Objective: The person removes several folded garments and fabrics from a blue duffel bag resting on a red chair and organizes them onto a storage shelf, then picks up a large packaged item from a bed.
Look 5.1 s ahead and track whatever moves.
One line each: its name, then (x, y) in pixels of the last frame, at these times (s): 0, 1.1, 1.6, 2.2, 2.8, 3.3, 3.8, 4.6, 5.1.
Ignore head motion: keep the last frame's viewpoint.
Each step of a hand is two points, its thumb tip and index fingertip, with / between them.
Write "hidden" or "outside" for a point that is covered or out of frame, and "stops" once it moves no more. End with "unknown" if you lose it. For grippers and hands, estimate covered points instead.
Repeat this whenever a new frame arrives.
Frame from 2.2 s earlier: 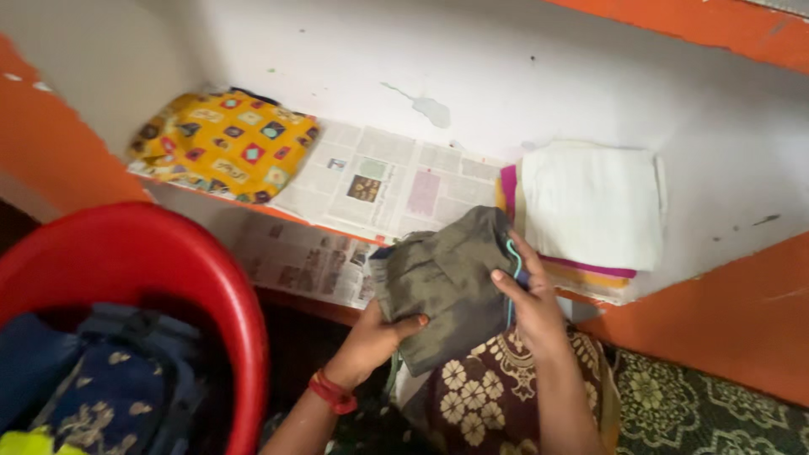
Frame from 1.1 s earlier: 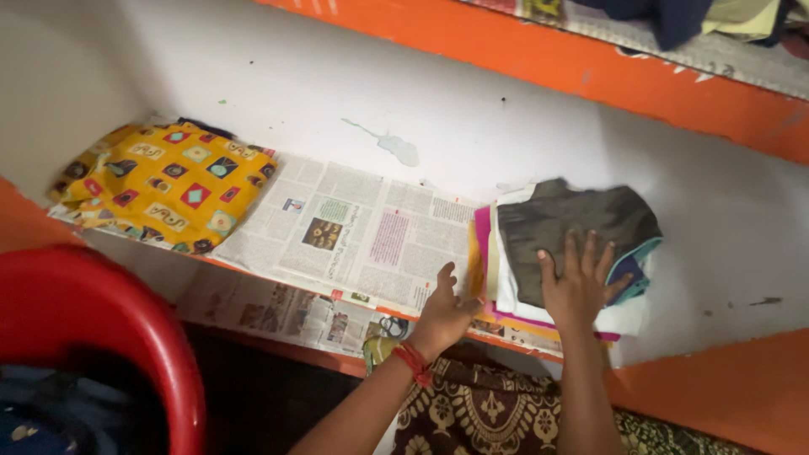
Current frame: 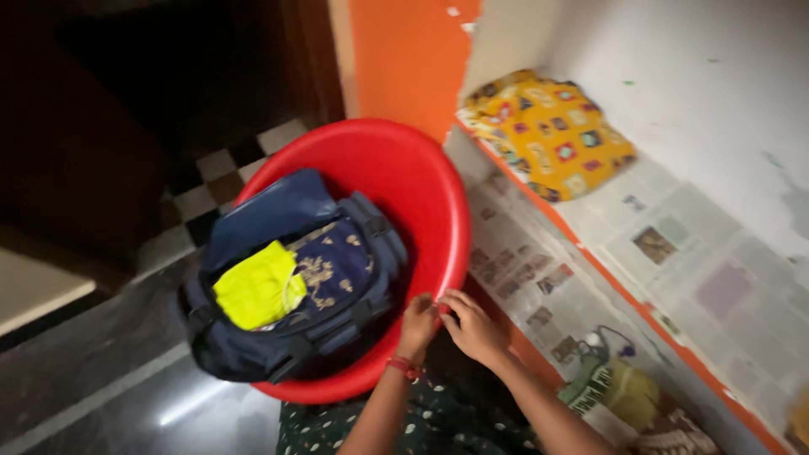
neon yellow folded garment: (259, 287) (268, 270) (294, 273) (458, 304) outside outside outside outside hidden
left hand: (436, 306)/(432, 297) (283, 300)/(293, 300) (329, 293)/(330, 285) (418, 316)/(436, 311) (702, 423)/(709, 378) outside outside (721, 366)/(715, 349) (503, 316)/(507, 307)
right hand: (445, 314)/(442, 298) (369, 328)/(367, 317) (383, 301)/(381, 298) (482, 314)/(478, 293) outside outside outside outside (505, 332)/(509, 303)

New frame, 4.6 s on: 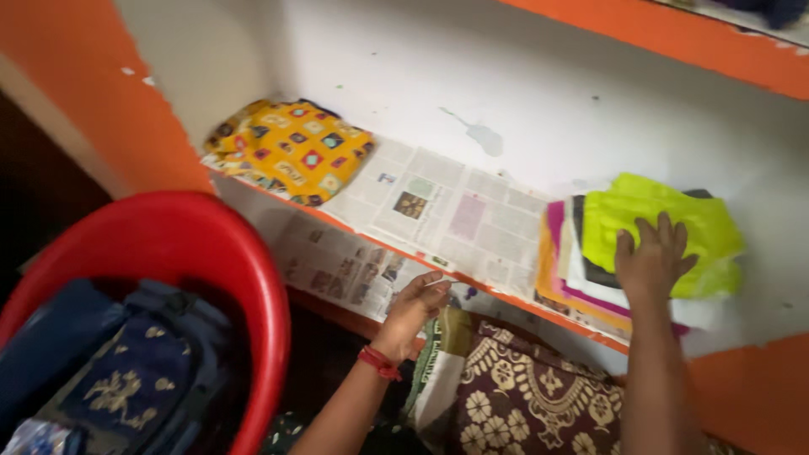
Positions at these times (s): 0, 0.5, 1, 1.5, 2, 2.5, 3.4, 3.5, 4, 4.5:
neon yellow folded garment: (657, 236) hidden hidden hidden hidden hidden (707, 189) stops
navy gold-embroidered garment: (130, 379) (130, 379) (130, 379) (157, 373) (102, 376) (157, 350) (615, 271) (673, 243) (695, 228) (681, 227)
left hand: (441, 290)/(442, 278) (299, 341)/(304, 330) (202, 406)/(196, 406) (181, 409)/(167, 421) (139, 391)/(133, 387) (164, 390)/(171, 357) (530, 318)/(514, 272) (575, 304)/(550, 245) (551, 306)/(526, 266) (552, 312)/(538, 275)
right hand: (615, 233)/(631, 221) (301, 354)/(292, 327) (220, 395)/(217, 382) (221, 390)/(218, 387) (224, 381)/(220, 384) (269, 318)/(226, 339) (656, 293)/(666, 263) (699, 269)/(712, 235) (723, 256)/(775, 253) (630, 219)/(651, 200)

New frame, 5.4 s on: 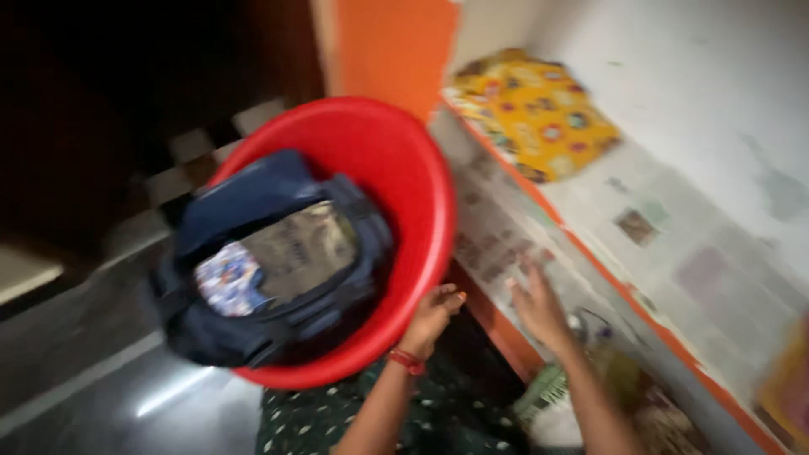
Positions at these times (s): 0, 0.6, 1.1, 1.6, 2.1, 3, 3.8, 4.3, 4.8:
light blue cartoon-print garment: (230, 278) (230, 278) (246, 269) (233, 262) (249, 252) (305, 223) (370, 283) (352, 259) (387, 231)
left hand: (460, 297)/(457, 289) (304, 305)/(291, 303) (294, 311)/(277, 309) (301, 316)/(279, 306) (303, 310)/(256, 299) (373, 268)/(371, 254) (252, 232)/(242, 227) (410, 296)/(400, 266) (376, 302)/(375, 297)
right hand: (513, 284)/(525, 258) (320, 304)/(323, 302) (280, 280)/(293, 277) (253, 289)/(261, 285) (286, 268)/(287, 256) (359, 215)/(344, 209) (410, 264)/(396, 250) (411, 256)/(403, 247) (436, 224)/(423, 212)

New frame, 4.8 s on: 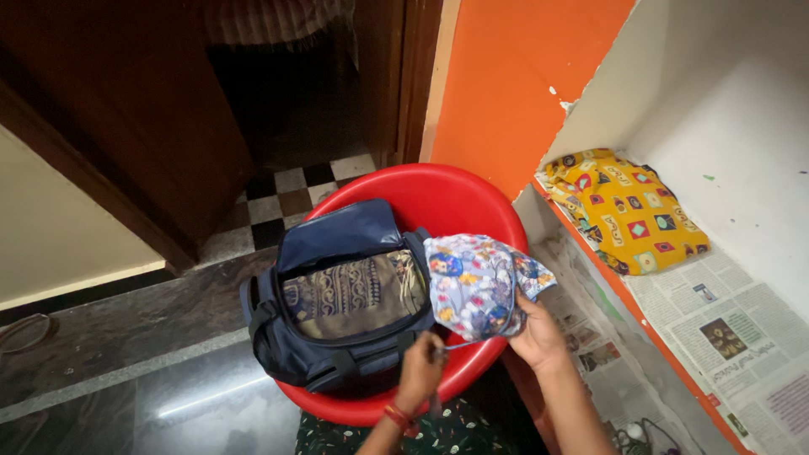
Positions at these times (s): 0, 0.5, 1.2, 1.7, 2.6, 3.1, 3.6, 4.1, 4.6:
light blue cartoon-print garment: (480, 286) (463, 309) (460, 323) (380, 283) (521, 369) outside outside outside outside
left hand: (442, 354)/(443, 348) (414, 309)/(424, 301) (439, 325)/(453, 312) (384, 283)/(383, 277) (524, 358)/(528, 349) outside outside outside outside
right hand: (519, 290)/(508, 276) (501, 307)/(489, 297) (515, 280)/(495, 281) (454, 345)/(447, 342) (552, 365)/(535, 353) outside outside outside outside

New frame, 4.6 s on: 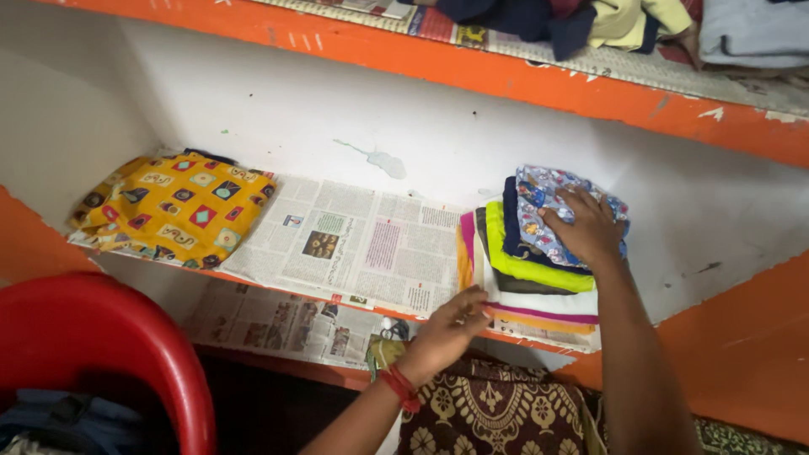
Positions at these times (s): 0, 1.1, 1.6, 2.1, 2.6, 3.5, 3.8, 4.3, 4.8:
left hand: (492, 314)/(490, 294) (156, 445)/(175, 433) outside outside outside outside outside outside outside
right hand: (542, 216)/(559, 193) outside/(114, 453) outside outside (112, 443)/(123, 399) outside outside/(75, 426) outside outside

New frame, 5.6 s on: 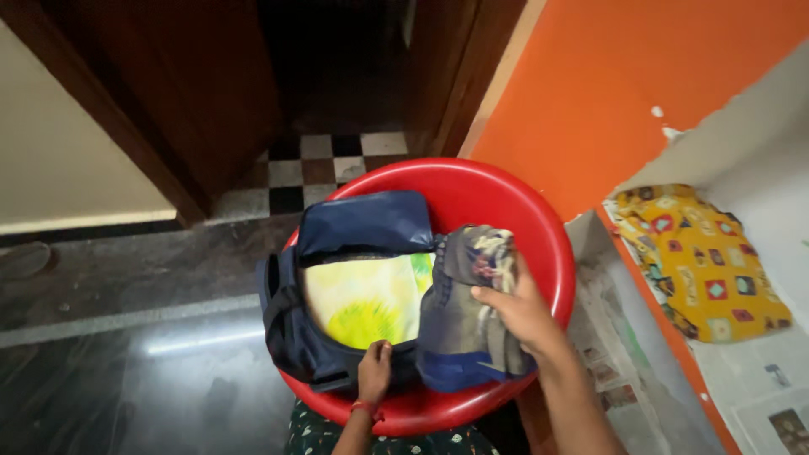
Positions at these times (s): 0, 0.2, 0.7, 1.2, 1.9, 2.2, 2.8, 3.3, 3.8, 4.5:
grey and blue patterned saree: (470, 310) (498, 336) outside outside outside outside outside outside outside outside
left hand: (389, 345)/(384, 342) (388, 350)/(401, 341) outside/(556, 446) outside outside/(755, 350) (763, 412)/(772, 380) outside outside outside outside/(808, 423)
right hand: (474, 289)/(491, 244) (587, 329)/(599, 292) outside outside outside outside outside outside outside outside

